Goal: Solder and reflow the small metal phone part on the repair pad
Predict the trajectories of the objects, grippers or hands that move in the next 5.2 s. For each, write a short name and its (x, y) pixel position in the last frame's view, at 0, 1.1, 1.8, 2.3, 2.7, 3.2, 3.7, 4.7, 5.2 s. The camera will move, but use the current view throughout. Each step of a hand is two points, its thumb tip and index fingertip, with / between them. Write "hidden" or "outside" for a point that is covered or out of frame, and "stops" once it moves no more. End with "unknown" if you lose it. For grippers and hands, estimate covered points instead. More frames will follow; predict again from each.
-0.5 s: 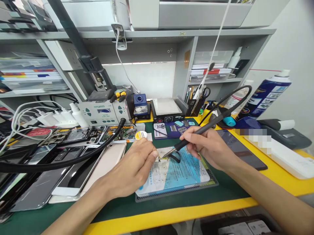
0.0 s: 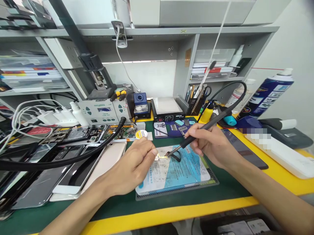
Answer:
black soldering iron: (202, 130) (201, 130) (201, 130) (204, 129) (206, 129) (209, 128) (209, 128) (204, 131) (202, 130)
small metal phone part with yellow flex: (159, 157) (158, 157) (159, 154) (160, 152) (163, 150) (163, 149) (163, 149) (157, 152) (156, 151)
left hand: (157, 149)/(148, 163) (156, 147)/(149, 162) (157, 149)/(153, 160) (157, 148)/(157, 154) (158, 151)/(162, 152) (158, 153)/(162, 151) (157, 151)/(160, 153) (156, 144)/(155, 153) (156, 143)/(156, 148)
right hand: (188, 131)/(188, 137) (188, 129)/(187, 136) (189, 129)/(189, 136) (192, 129)/(191, 135) (195, 127)/(193, 133) (197, 127)/(196, 133) (197, 127)/(196, 133) (192, 130)/(189, 137) (191, 128)/(187, 135)

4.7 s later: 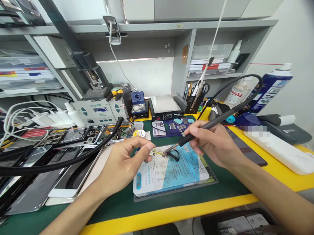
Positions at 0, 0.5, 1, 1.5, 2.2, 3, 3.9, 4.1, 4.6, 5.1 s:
black soldering iron: (202, 129) (200, 129) (198, 128) (196, 128) stops
small metal phone part with yellow flex: (154, 153) (153, 151) (151, 150) (150, 149) (146, 146) (146, 146) (156, 159) (158, 164) (159, 168) (158, 167)
left hand: (153, 144)/(152, 154) (153, 143)/(154, 148) (152, 141)/(154, 146) (151, 140)/(153, 146) (146, 137)/(148, 139) (146, 136)/(149, 139) (154, 150)/(159, 149) (157, 155)/(163, 151) (159, 156)/(166, 153) (158, 156)/(164, 154)
right hand: (189, 129)/(187, 136) (188, 127)/(185, 134) (187, 125)/(183, 132) (187, 126)/(181, 132) (186, 124)/(179, 131) (183, 128)/(179, 133) (184, 123)/(188, 142) (183, 123)/(187, 144) (184, 119)/(190, 143) (185, 118)/(190, 141)

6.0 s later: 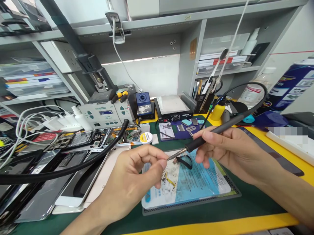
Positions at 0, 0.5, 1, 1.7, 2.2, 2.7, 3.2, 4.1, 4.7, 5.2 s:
black soldering iron: (212, 134) (212, 134) (215, 135) (219, 137) (217, 134) (217, 135) (217, 136) (217, 136) (215, 133) (214, 134)
small metal phone part with yellow flex: (166, 178) (166, 177) (166, 173) (162, 170) (167, 171) (166, 170) (165, 173) stops
left hand: (169, 162)/(168, 164) (167, 161)/(166, 165) (165, 159)/(164, 162) (161, 160)/(160, 162) (168, 157)/(166, 165) (166, 155)/(165, 164) (164, 158)/(165, 167) (163, 157)/(163, 168) (165, 158)/(165, 166) (165, 157)/(163, 167)
right hand: (202, 135)/(195, 139) (201, 134)/(195, 139) (201, 136)/(194, 140) (200, 137)/(198, 145) (202, 133)/(198, 145) (202, 136)/(197, 145) (199, 138)/(194, 144) (202, 139)/(195, 141) (203, 136)/(196, 136) (203, 138)/(196, 138)

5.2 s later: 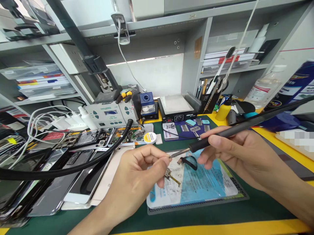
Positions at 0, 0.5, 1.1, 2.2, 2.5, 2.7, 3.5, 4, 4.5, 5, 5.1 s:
black soldering iron: (222, 135) (223, 137) (222, 134) (224, 139) (224, 139) (224, 139) (221, 138) (213, 137) (215, 136) (220, 136) (222, 136)
small metal phone part with yellow flex: (169, 175) (169, 176) (170, 177) (175, 188) (175, 188) (175, 188) (175, 188) (172, 184) stops
left hand: (170, 158)/(169, 168) (170, 160)/(167, 168) (170, 161)/(171, 169) (179, 168)/(180, 176) (179, 168)/(181, 176) (179, 167)/(181, 176) (179, 169)/(179, 178) (176, 167)/(176, 175) stops
right hand: (210, 139)/(203, 138) (209, 143)/(201, 140) (204, 136)/(202, 145) (205, 127)/(235, 160) (207, 125)/(237, 160) (207, 124)/(236, 160) (205, 125)/(227, 159) (208, 136)/(230, 164) (209, 134)/(225, 155) (211, 137)/(214, 145) (213, 136)/(214, 146)

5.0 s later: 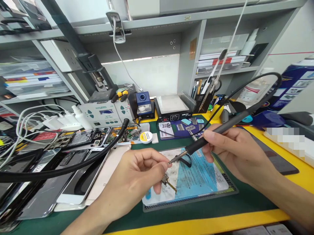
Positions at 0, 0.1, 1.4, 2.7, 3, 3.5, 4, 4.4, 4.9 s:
black soldering iron: (213, 134) (215, 135) (208, 123) (145, 88) (150, 97) (157, 108) stops
small metal phone part with yellow flex: (166, 180) (166, 179) (145, 152) (125, 131) (128, 133) (134, 138) (148, 140) (144, 137) (146, 138)
left hand: (170, 164)/(169, 171) (170, 165)/(169, 171) (148, 140)/(149, 143) (121, 123)/(124, 121) (125, 124)/(129, 123) (134, 130)/(137, 136) (146, 137)/(146, 138) (145, 139)/(144, 134) (148, 141)/(145, 136)
right hand: (203, 135)/(206, 143) (205, 134)/(206, 143) (210, 116)/(209, 133) (133, 94)/(138, 92) (133, 106)/(137, 105) (176, 157)/(179, 156) (189, 182)/(177, 156) (202, 111)/(197, 117) (194, 139)/(197, 138)

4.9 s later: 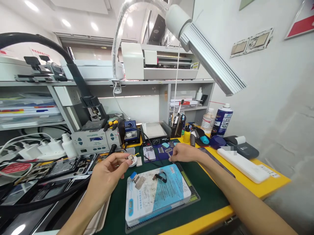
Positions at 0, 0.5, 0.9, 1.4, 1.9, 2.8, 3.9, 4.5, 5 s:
small metal phone part with yellow flex: (132, 158) (134, 159) (139, 163) (140, 163) (139, 163) (143, 170) (139, 172) stops
small razor blade: hidden hidden hidden (171, 151) (165, 137) (150, 163) stops
left hand: (133, 159)/(131, 157) (134, 162)/(132, 158) (138, 166)/(136, 161) (138, 168)/(138, 163) (136, 169)/(139, 164) (141, 169)/(142, 180) (142, 174)/(141, 168) (141, 176)/(142, 170) (142, 176)/(141, 172)
right hand: (170, 158)/(173, 158) (176, 146)/(177, 143) (174, 149)/(176, 146) (169, 149)/(170, 146) (164, 139)/(165, 144) (150, 162)/(153, 169) (151, 164)/(153, 172) (152, 165)/(155, 174) (152, 168)/(154, 174)

